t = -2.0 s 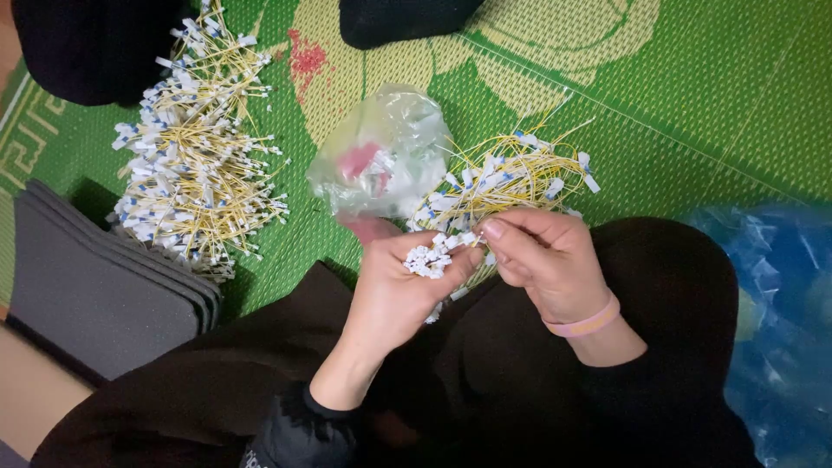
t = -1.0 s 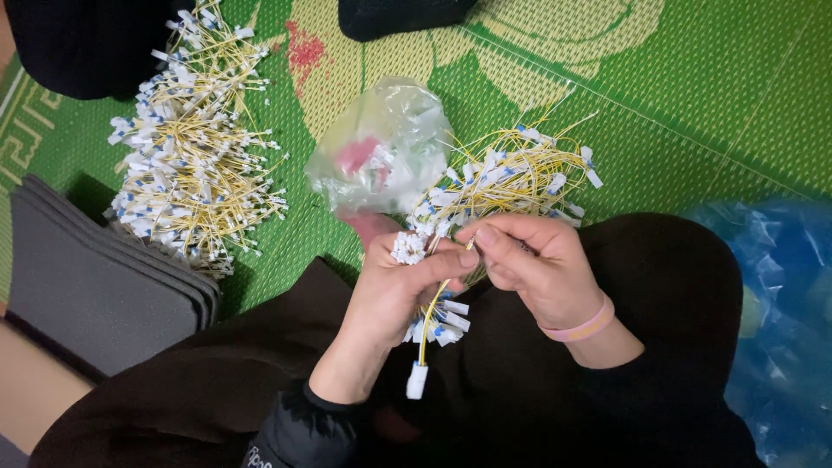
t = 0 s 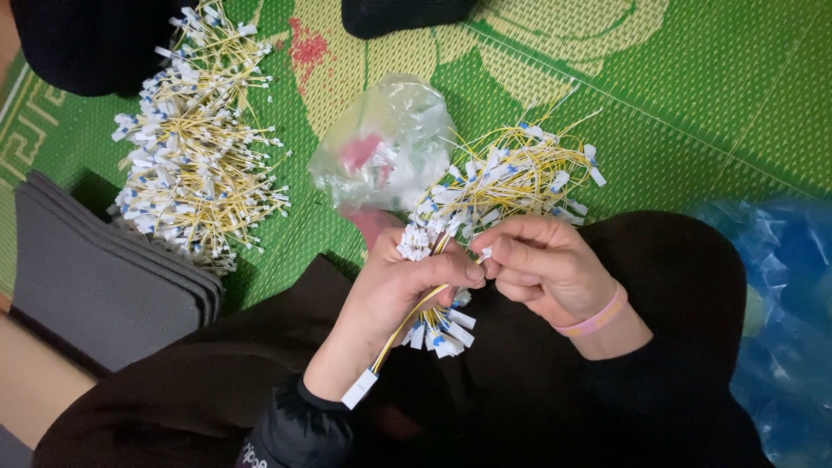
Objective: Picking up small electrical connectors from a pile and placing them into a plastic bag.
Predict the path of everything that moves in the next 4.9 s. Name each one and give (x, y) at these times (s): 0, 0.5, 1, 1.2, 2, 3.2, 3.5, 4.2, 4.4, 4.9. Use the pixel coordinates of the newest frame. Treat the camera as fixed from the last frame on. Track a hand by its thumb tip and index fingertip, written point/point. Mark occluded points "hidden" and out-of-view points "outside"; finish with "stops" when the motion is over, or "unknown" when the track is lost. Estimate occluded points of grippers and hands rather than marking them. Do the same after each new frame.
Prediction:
bundle of yellow wires with white connectors: (425, 277) (420, 270) (406, 181) (416, 196) (393, 210) (446, 275) (444, 272) (433, 269) (428, 264) (422, 269)
handful of small white connector housings: hidden hidden (582, 221) (580, 221) hidden hidden hidden hidden (518, 239) (502, 248)
yellow wire pair with white plug: hidden hidden hidden hidden (446, 214) (478, 267) (467, 286) (440, 291) (431, 290) (422, 288)
left hand: (478, 272)/(471, 278) (472, 267)/(463, 265) (435, 186)/(416, 155) (468, 187)/(459, 176) (444, 163)/(429, 168) (489, 270)/(480, 260) (477, 274)/(474, 264) (474, 255)/(463, 255) (470, 255)/(460, 253) (463, 254)/(455, 253)
right hand: (500, 242)/(480, 240) (488, 245)/(467, 243) (583, 162)/(553, 168) (577, 163)/(548, 167) (458, 269)/(442, 262) (514, 220)/(496, 215) (507, 220)/(489, 221) (496, 225)/(477, 223) (520, 211)/(501, 196) (491, 231)/(476, 205)

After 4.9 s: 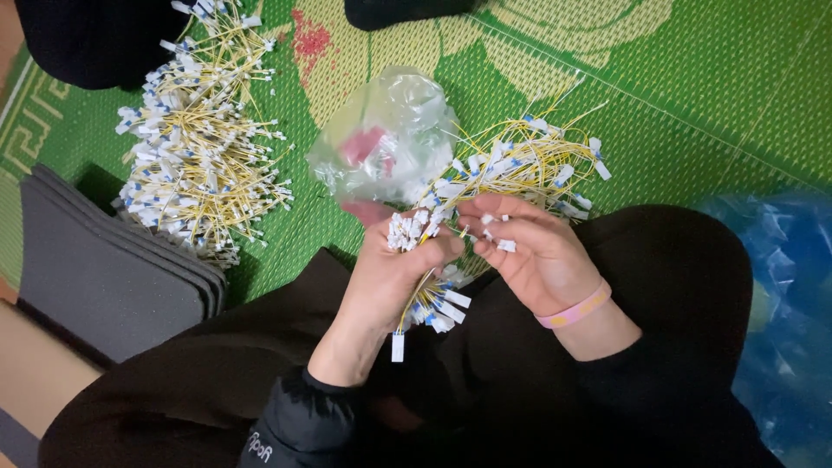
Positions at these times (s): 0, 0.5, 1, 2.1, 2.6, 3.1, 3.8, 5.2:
bundle of yellow wires with white connectors: (421, 261) (427, 267) (428, 269) (428, 272) (429, 269) (446, 161) (399, 195) (442, 237)
handful of small white connector housings: (503, 241) (509, 253) (509, 254) (517, 231) (515, 233) (628, 224) hidden hidden
left hand: (462, 246)/(455, 245) (462, 249)/(458, 247) (469, 254)/(461, 253) (463, 257)/(461, 255) (468, 246)/(467, 243) (488, 160)/(473, 142) (441, 204)/(440, 181) (461, 252)/(465, 233)
right hand: (492, 224)/(477, 197) (496, 217)/(480, 208) (497, 217)/(481, 214) (490, 241)/(481, 226) (479, 241)/(474, 230) (683, 140)/(634, 158) (553, 162)/(527, 157) (475, 253)/(478, 237)

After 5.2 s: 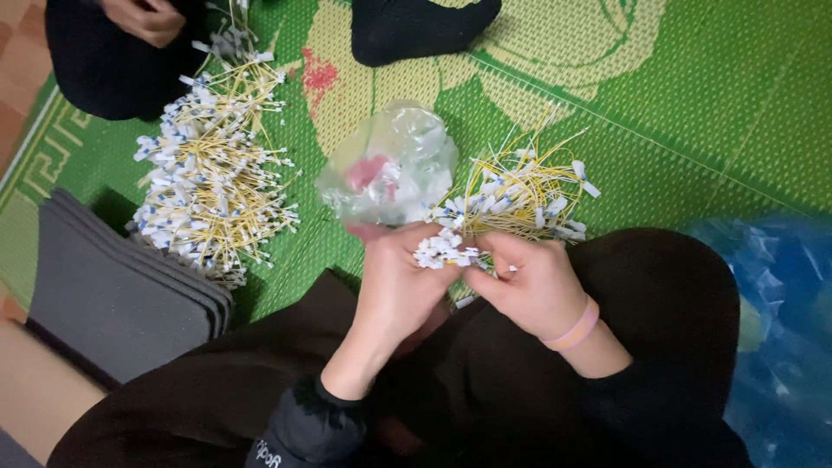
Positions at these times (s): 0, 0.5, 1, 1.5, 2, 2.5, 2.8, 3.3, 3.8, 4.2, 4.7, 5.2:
bundle of yellow wires with white connectors: (439, 255) (396, 251) (437, 268) (435, 276) (435, 278) (432, 280) (427, 276) (421, 278) (422, 293) (423, 296) (422, 295) (396, 216)
handful of small white connector housings: hidden (483, 308) hidden hidden hidden hidden (515, 269) (505, 254) hidden hidden hidden (520, 281)
yellow wire pair with white plug: (468, 227) (430, 264) (437, 301) (437, 315) (429, 320) (428, 314) (424, 313) (421, 313) (422, 320) (420, 325) (412, 325) hidden
left hand: (458, 269)/(461, 251) (430, 210)/(432, 210) (469, 286)/(463, 265) (471, 285)/(468, 271) (469, 286)/(469, 286) (471, 283)/(469, 294) (464, 274)/(463, 288) (455, 273)/(457, 291) (446, 282)/(462, 287) (460, 282)/(459, 302) (454, 272)/(460, 283) (426, 166)/(438, 204)
right hand: (471, 271)/(473, 255) (439, 339)/(446, 330) (493, 231)/(477, 233) (485, 233)/(470, 244) (483, 233)/(474, 251) (484, 234)/(475, 253) (503, 218)/(478, 216) (498, 235)/(481, 213) (488, 254)/(465, 239) (488, 262)/(463, 246) (475, 267)/(457, 255) (509, 222)/(478, 253)

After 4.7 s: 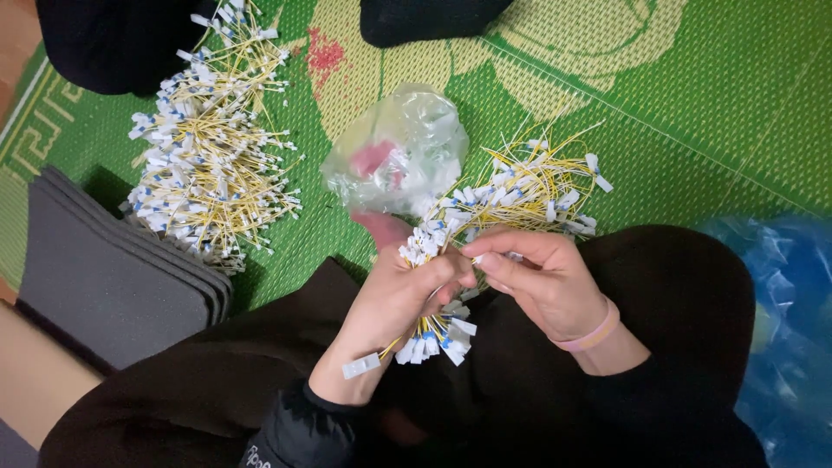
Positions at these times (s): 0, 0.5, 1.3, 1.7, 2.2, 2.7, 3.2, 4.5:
bundle of yellow wires with white connectors: (428, 289) (403, 207) (469, 202) (408, 238) (390, 251) (428, 275) (432, 274) (437, 295)
handful of small white connector housings: hidden (529, 277) (539, 260) (522, 273) (498, 292) hidden hidden (525, 254)
yellow wire pair with white plug: hidden hidden hidden (473, 187) (423, 273) (455, 296) (447, 293) (453, 309)
left hand: (462, 266)/(467, 277) (437, 155)/(448, 195) (484, 201)/(499, 192) (460, 228)/(448, 222) (435, 231)/(434, 225) (470, 276)/(462, 270) (471, 268)/(457, 263) (471, 277)/(469, 265)
right hand: (484, 262)/(466, 249) (520, 216)/(486, 247) (563, 191)/(491, 233) (482, 249)/(478, 254) (445, 306)/(437, 307) (496, 236)/(475, 229) (493, 232)/(475, 230) (484, 233)/(481, 259)

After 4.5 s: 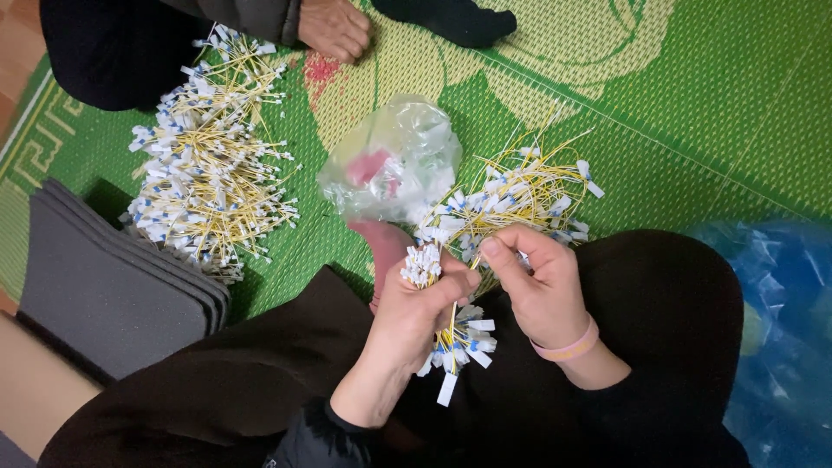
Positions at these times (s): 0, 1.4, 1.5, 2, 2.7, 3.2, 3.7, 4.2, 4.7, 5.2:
bundle of yellow wires with white connectors: (438, 302) (433, 305) (432, 306) (432, 303) (428, 300) (431, 303) (429, 303) (430, 298) (384, 252) (398, 204)
handful of small white connector housings: (524, 260) hidden hidden hidden (517, 259) (515, 259) (513, 259) (511, 259) (570, 228) (581, 233)
yellow wire pair with white plug: (454, 315) (429, 322) (428, 322) (428, 322) (421, 321) (419, 319) (418, 320) (422, 320) hidden hidden
left hand: (471, 282)/(469, 271) (466, 292)/(464, 284) (464, 290)/(461, 285) (465, 288)/(464, 284) (456, 286)/(452, 284) (459, 287)/(452, 289) (458, 286)/(453, 285) (462, 282)/(455, 281) (432, 223)/(437, 240) (446, 196)/(444, 190)
right hand: (483, 239)/(481, 265) (498, 263)/(475, 247) (500, 263)/(477, 249) (496, 256)/(477, 249) (490, 259)/(475, 257) (488, 258)/(472, 258) (488, 257)/(471, 259) (481, 260)/(469, 259) (574, 185)/(553, 190) (587, 177)/(554, 194)

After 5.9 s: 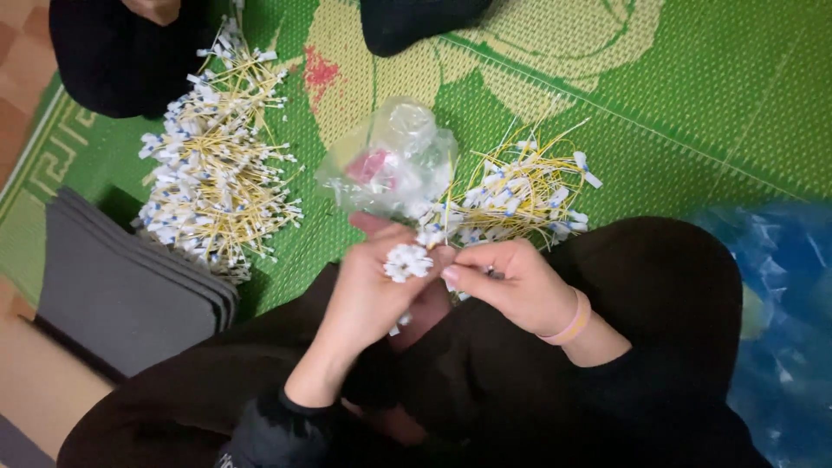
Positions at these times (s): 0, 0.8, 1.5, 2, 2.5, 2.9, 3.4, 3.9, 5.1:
bundle of yellow wires with white connectors: (404, 273) (434, 281) (423, 287) (421, 286) (414, 292) (413, 294) (413, 292) (398, 223) (402, 210)
handful of small white connector housings: (493, 272) (521, 244) (507, 251) (499, 255) (487, 274) (495, 255) (492, 257) (565, 247) (545, 251)
yellow wire pair with white plug: (446, 230) (439, 295) (433, 313) (426, 320) (417, 323) (410, 332) (407, 327) hidden hidden
left hand: (447, 264)/(433, 267) (467, 282)/(454, 281) (465, 271)/(462, 272) (456, 269)/(454, 273) (452, 284)/(442, 293) (451, 287)/(444, 290) (451, 282)/(445, 282) (443, 227)/(443, 198) (454, 208)/(448, 199)
right hand: (449, 277)/(443, 286) (483, 238)/(475, 237) (479, 238)/(466, 255) (498, 228)/(468, 213) (478, 238)/(462, 238) (470, 258)/(457, 249) (458, 264)/(450, 255) (569, 175)/(536, 183) (548, 194)/(529, 183)

